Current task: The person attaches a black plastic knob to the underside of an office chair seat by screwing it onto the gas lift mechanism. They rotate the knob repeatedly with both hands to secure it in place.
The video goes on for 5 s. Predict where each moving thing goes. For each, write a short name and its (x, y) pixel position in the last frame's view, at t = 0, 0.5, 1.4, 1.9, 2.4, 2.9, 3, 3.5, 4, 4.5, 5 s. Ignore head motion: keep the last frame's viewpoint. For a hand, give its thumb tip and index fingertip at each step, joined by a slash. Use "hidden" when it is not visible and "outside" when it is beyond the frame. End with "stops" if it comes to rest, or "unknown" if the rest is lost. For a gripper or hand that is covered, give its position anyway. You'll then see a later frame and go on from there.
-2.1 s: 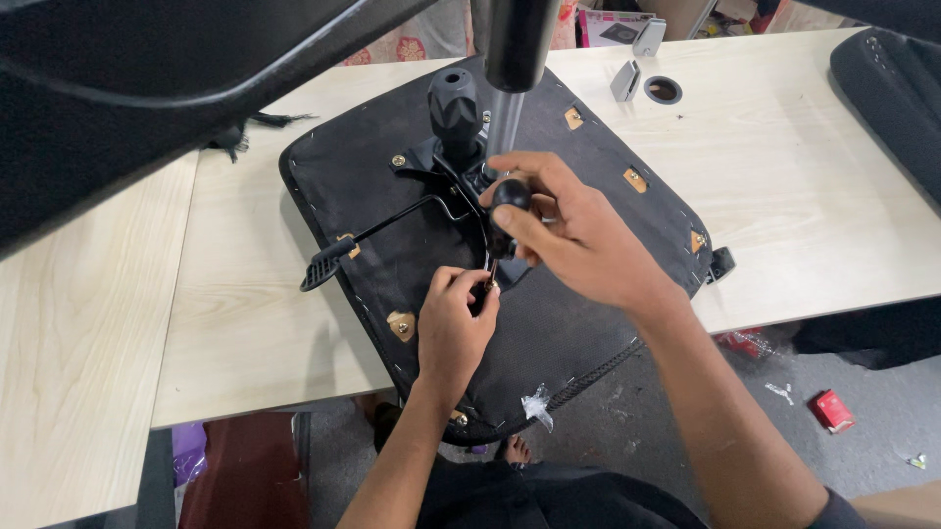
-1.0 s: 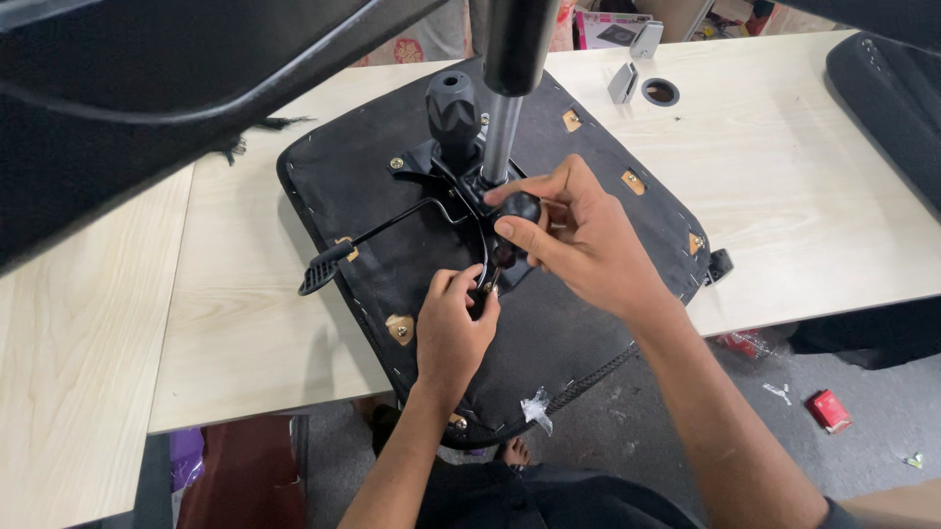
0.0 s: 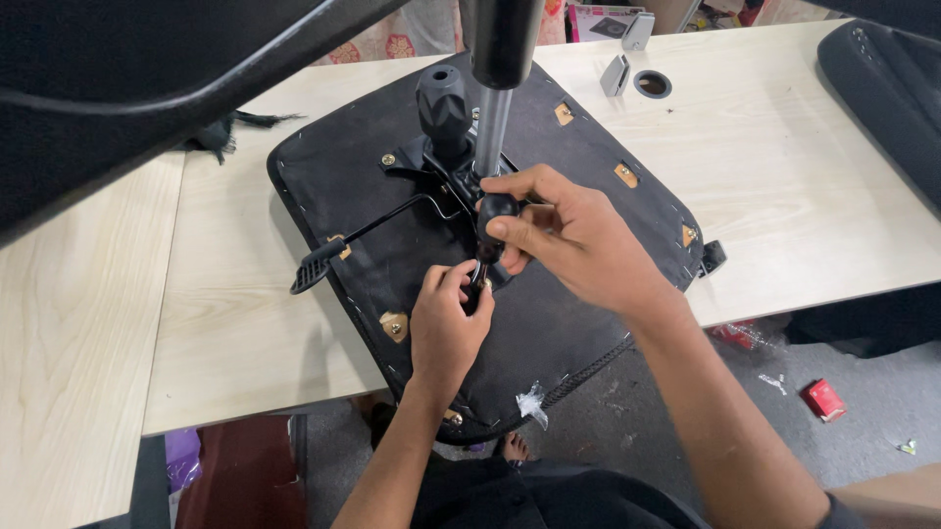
black-handled screwdriver: (494, 228) (486, 227) (512, 212) (506, 227) (506, 222) (493, 221) (501, 217) (503, 212) (507, 213) stops
left hand: (487, 291)/(474, 264) (487, 290)/(472, 265) (486, 292)/(475, 265) (490, 293)/(475, 267) (490, 294)/(474, 266) (490, 293)/(474, 267) (490, 292)/(475, 266) (491, 291)/(481, 281) (491, 291)/(483, 280) (554, 252)/(520, 206) (544, 236)/(530, 247)
right hand: (497, 226)/(487, 193) (498, 217)/(473, 184) (506, 199)/(530, 186) (494, 225)/(505, 198) (503, 227)/(509, 197) (504, 216)/(487, 186) (504, 213)/(508, 190) (512, 204)/(495, 173) (511, 206)/(488, 165) (505, 224)/(503, 178) (500, 228)/(514, 190)

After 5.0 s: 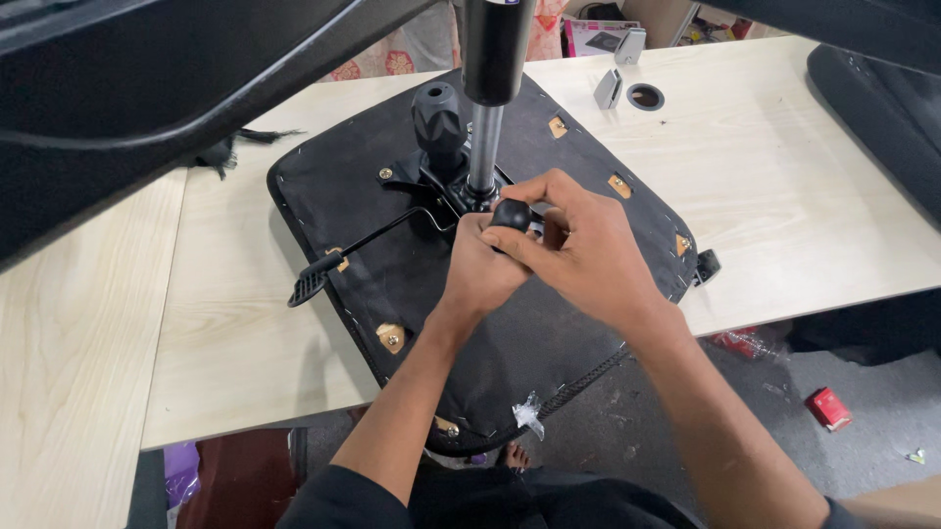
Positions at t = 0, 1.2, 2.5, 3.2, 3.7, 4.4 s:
black-handled screwdriver: (509, 223) (502, 229) (546, 203) (535, 230) (550, 223) (562, 266)
black office chair (seat with gas lift and base): (481, 256) (481, 256) (476, 264) (487, 253) (495, 250) (517, 262)
left hand: (540, 245)/(526, 255) (549, 236)/(521, 228) (537, 274)/(494, 229) (518, 286)/(482, 238) (520, 288)/(483, 236) (480, 297)/(472, 265)
right hand: (495, 238)/(509, 200) (511, 241)/(504, 196) (538, 198)/(547, 140) (523, 247)/(527, 204) (545, 243)/(545, 206) (562, 288)/(542, 257)

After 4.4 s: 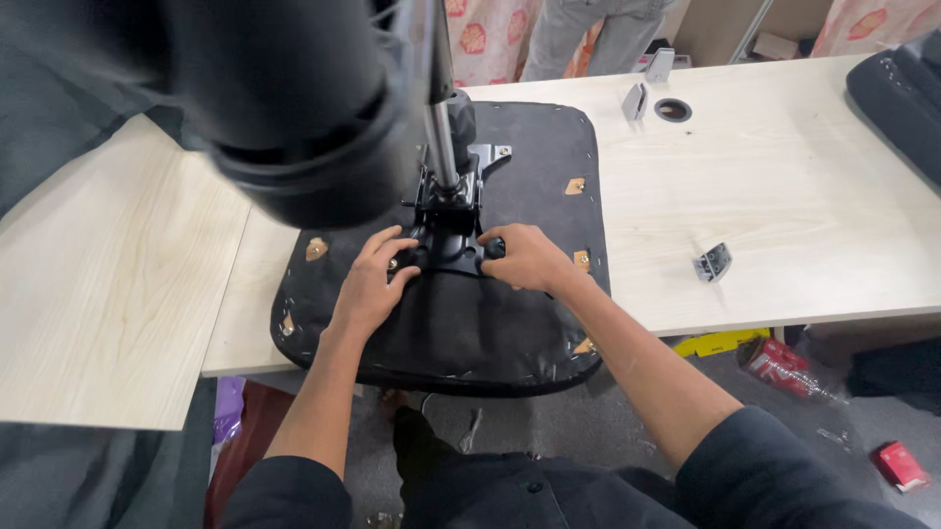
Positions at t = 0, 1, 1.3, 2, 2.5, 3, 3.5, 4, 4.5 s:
black-handled screwdriver: (496, 248) (489, 185) (475, 184) (469, 182) (466, 187) (476, 173) (479, 186) (483, 177) (498, 185)
left hand: (418, 268)/(414, 239) (482, 256)/(483, 247) (480, 251)/(483, 245) (487, 244)/(484, 242) (485, 245)/(481, 250) (496, 204)/(483, 196) (505, 207)/(486, 194) (529, 206)/(509, 174) (530, 198)/(516, 200)
right hand: (488, 267)/(482, 240) (478, 146)/(474, 151) (480, 148)/(453, 146) (453, 172)/(470, 156) (470, 162)/(447, 156) (482, 170)/(468, 145) (480, 184)/(458, 157) (476, 184)/(468, 148) (503, 185)/(476, 160)

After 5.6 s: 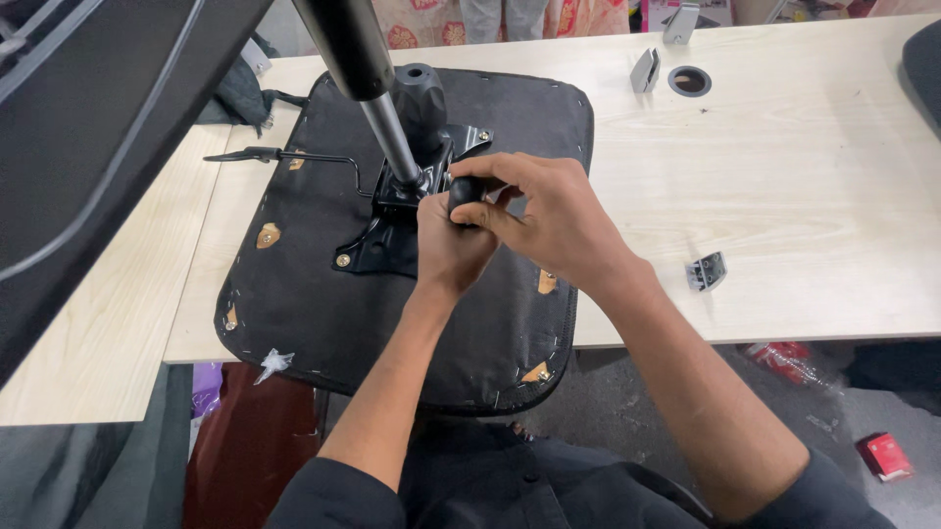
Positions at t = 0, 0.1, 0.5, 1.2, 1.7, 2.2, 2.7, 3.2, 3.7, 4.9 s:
black-handled screwdriver: (465, 201) (463, 201) (470, 201) (476, 216) (491, 216) (327, 294) (481, 244) (458, 183) (429, 182) (441, 185)
left hand: (506, 203)/(501, 216) (510, 210)/(500, 225) (515, 224)/(509, 217) (509, 241)/(505, 236) (424, 239)/(428, 240) (162, 238)/(283, 253) (372, 257)/(388, 277) (445, 248)/(441, 239) (446, 247)/(440, 237) (438, 246)/(435, 234)
right hand: (460, 219)/(453, 173) (458, 219)/(456, 171) (471, 220)/(452, 173) (465, 236)/(465, 187) (453, 213)/(453, 163) (254, 290)/(193, 165) (442, 236)/(444, 210) (441, 175)/(439, 145) (394, 194)/(395, 139) (421, 195)/(410, 153)

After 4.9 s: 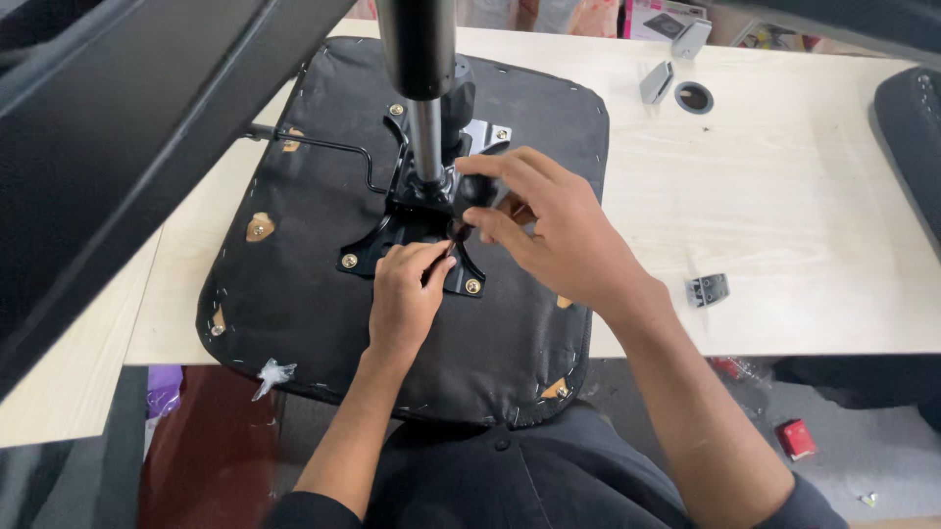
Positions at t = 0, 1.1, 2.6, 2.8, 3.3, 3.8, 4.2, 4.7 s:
right hand: (470, 221)/(459, 175) (455, 230)/(469, 180) (465, 233)/(478, 190) (477, 230)/(458, 181) (477, 225)/(472, 181) (464, 235)/(467, 178) (467, 223)/(489, 182) (463, 230)/(483, 187)

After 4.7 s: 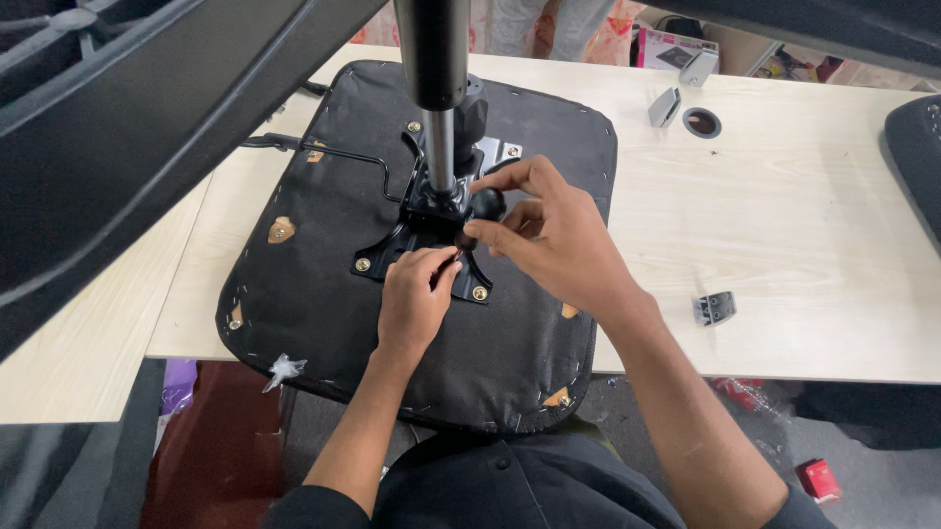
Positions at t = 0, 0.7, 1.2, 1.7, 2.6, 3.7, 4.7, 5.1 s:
black-handled screwdriver: (482, 215) (475, 220) (471, 224) (513, 172) (509, 147) (498, 185) (418, 200) (418, 206)
left hand: (457, 263)/(452, 251) (454, 265)/(450, 251) (453, 263)/(449, 251) (467, 228)/(465, 216) (479, 196)/(475, 186) (466, 233)/(463, 224) (412, 248)/(405, 243) (413, 248)/(404, 241)
right hand: (473, 227)/(493, 187) (479, 243)/(473, 187) (476, 243)/(460, 193) (507, 188)/(526, 129) (499, 158)/(519, 105) (483, 199)/(494, 150) (412, 219)/(404, 154) (405, 232)/(385, 166)

